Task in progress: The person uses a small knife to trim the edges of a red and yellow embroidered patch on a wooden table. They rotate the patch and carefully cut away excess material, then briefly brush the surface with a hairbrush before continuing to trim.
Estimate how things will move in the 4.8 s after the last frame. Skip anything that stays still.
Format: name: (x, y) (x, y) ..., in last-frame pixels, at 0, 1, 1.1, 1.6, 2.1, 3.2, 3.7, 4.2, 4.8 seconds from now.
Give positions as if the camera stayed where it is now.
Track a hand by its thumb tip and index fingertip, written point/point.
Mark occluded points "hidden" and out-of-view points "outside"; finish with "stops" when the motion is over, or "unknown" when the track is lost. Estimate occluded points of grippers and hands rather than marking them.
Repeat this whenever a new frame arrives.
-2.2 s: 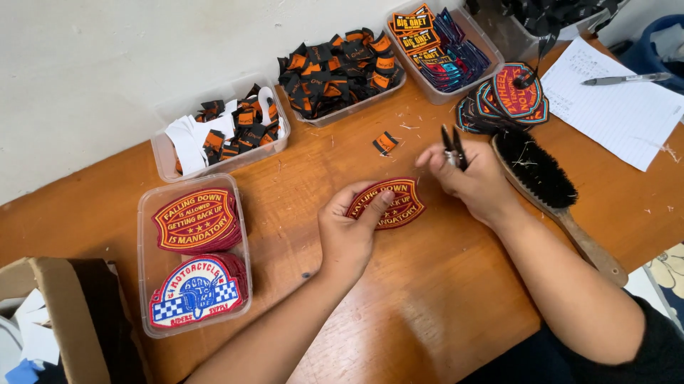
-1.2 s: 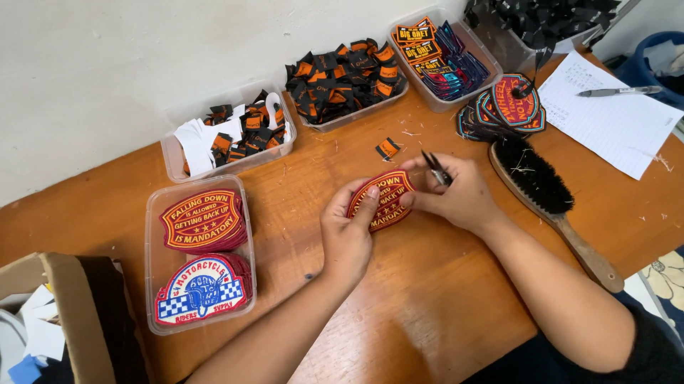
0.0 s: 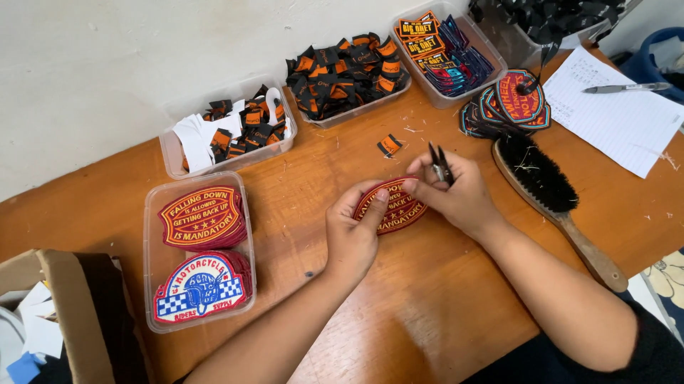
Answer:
red and yellow embroidered patch: (391, 206) (389, 201) (384, 196) (380, 194) (384, 193) stops
small black thread snips: (441, 166) (418, 182) (406, 190) (399, 195) (403, 194) (406, 192) stops
left hand: (387, 190)/(390, 180) (374, 189)/(372, 175) (371, 187)/(368, 173) (366, 186)/(367, 167) (373, 185)/(373, 164) (374, 185)/(379, 169) (374, 186)/(379, 171) stops
right hand: (408, 177)/(412, 168) (407, 183)/(393, 156) (395, 191)/(385, 161) (387, 192)/(375, 171) (387, 193)/(377, 169) (395, 194)/(393, 181) (394, 193)/(392, 185) (394, 192)/(395, 181) (397, 194)/(396, 178)

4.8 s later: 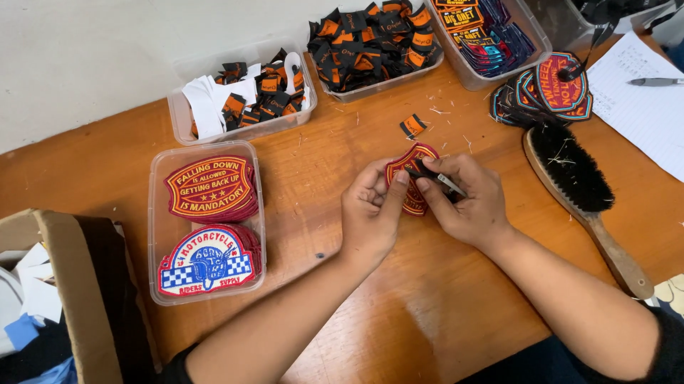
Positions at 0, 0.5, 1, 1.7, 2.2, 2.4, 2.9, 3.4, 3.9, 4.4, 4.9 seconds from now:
red and yellow embroidered patch: (413, 179) (414, 179) (413, 180) (414, 183) (414, 185) (415, 186) (415, 193) stops
small black thread snips: (438, 180) (438, 180) (435, 181) (436, 184) (435, 184) (437, 183) (456, 168) (456, 166) (471, 162) (459, 176) (457, 177)
left hand: (403, 173)/(408, 156) (404, 174)/(409, 161) (401, 171)/(410, 160) (393, 168)/(409, 163) (396, 167)/(411, 169) (396, 168)/(411, 166) (405, 172)/(410, 169) (400, 167)/(413, 165) (419, 183)/(418, 163) (429, 184)/(426, 169) (426, 186)/(424, 171)
right hand: (425, 178)/(425, 161) (424, 177)/(425, 162) (419, 176)/(420, 169) (421, 178)/(419, 173) (419, 178)/(417, 178) (424, 177)/(422, 174) (430, 170)/(434, 162) (434, 166)/(436, 162) (450, 160)/(451, 139) (440, 178)/(435, 143) (443, 178)/(428, 144)

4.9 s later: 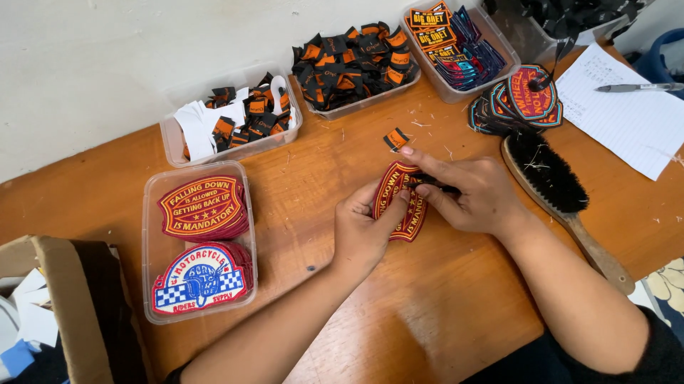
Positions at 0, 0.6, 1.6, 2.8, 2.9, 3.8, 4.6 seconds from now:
red and yellow embroidered patch: (401, 202) (398, 200) (398, 201) (404, 205) (407, 208) (390, 178) (390, 175)
small black thread snips: (433, 183) (429, 182) (424, 185) (445, 173) (447, 175) (443, 169) (432, 176)
left hand: (407, 193)/(405, 179) (405, 191)/(405, 188) (403, 193)/(404, 189) (406, 197)/(410, 195) (400, 196)/(411, 198) (386, 183)/(383, 165) (398, 181)/(386, 161)
right hand: (421, 185)/(405, 154) (413, 182)/(410, 147) (417, 184)/(429, 172) (436, 171)/(441, 164) (426, 186)/(436, 159) (428, 170)/(432, 154) (415, 181)/(427, 172)

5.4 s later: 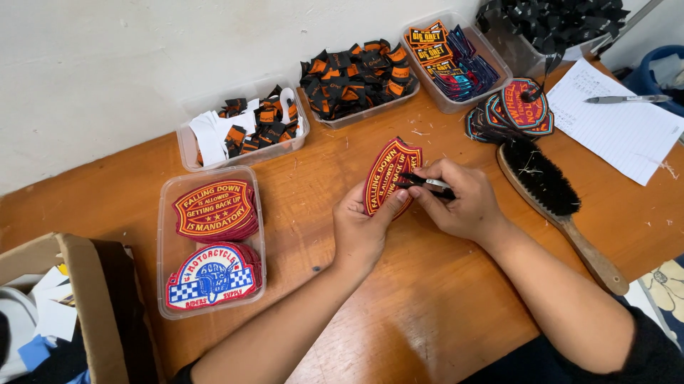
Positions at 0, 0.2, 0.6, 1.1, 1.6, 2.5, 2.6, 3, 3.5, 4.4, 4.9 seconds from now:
red and yellow embroidered patch: (392, 178) (393, 179) (391, 180) (391, 183) (392, 183) (400, 189) (405, 197) (405, 190) (410, 195) (412, 202) (401, 192)
small black thread snips: (427, 185) (426, 185) (419, 191) (424, 194) (425, 195) (453, 170) (453, 169) (453, 172) (450, 170) (454, 163) (445, 176)
left hand: (405, 192)/(395, 176) (406, 191)/(398, 179) (406, 188)/(398, 180) (403, 192)/(393, 178) (405, 192)/(396, 179) (405, 190)/(399, 180) (395, 187)/(399, 183) (376, 180)/(407, 184) (389, 185)/(412, 184) (421, 212)/(419, 197) (411, 197)/(407, 187)
right hand: (413, 187)/(423, 180) (412, 185)/(420, 176) (410, 188)/(411, 189) (411, 193)/(413, 190) (411, 192)/(417, 197) (432, 176)/(438, 154) (412, 196)/(432, 157) (421, 183)/(427, 166) (408, 199)/(436, 161) (417, 180)/(446, 156) (428, 174)/(431, 160)

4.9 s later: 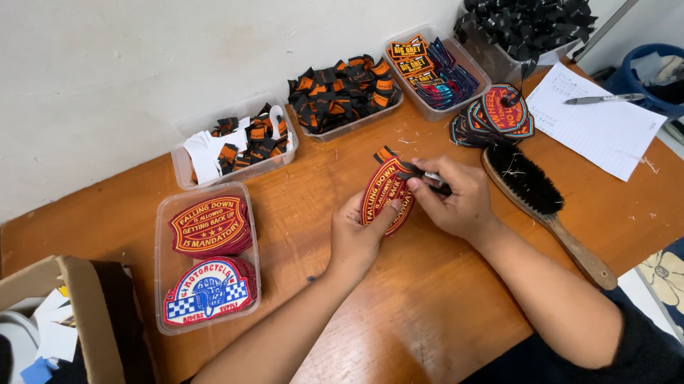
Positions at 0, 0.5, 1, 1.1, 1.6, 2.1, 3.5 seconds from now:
red and yellow embroidered patch: (388, 196) (390, 197) (389, 194) (388, 194) (387, 194) (388, 195) (405, 206)
small black thread snips: (429, 178) (416, 189) (412, 189) (409, 191) (410, 194) (409, 196) (454, 154)
left hand: (398, 201)/(394, 191) (398, 202)/(394, 195) (399, 201)/(397, 201) (397, 200)/(396, 200) (393, 199)/(391, 191) (394, 200)/(391, 192) (407, 210)/(407, 198)
right hand: (412, 177)/(414, 164) (400, 191)/(404, 179) (401, 189)/(401, 181) (401, 190)/(397, 186) (400, 193)/(398, 187) (397, 194)/(395, 194) (430, 159)/(429, 167)

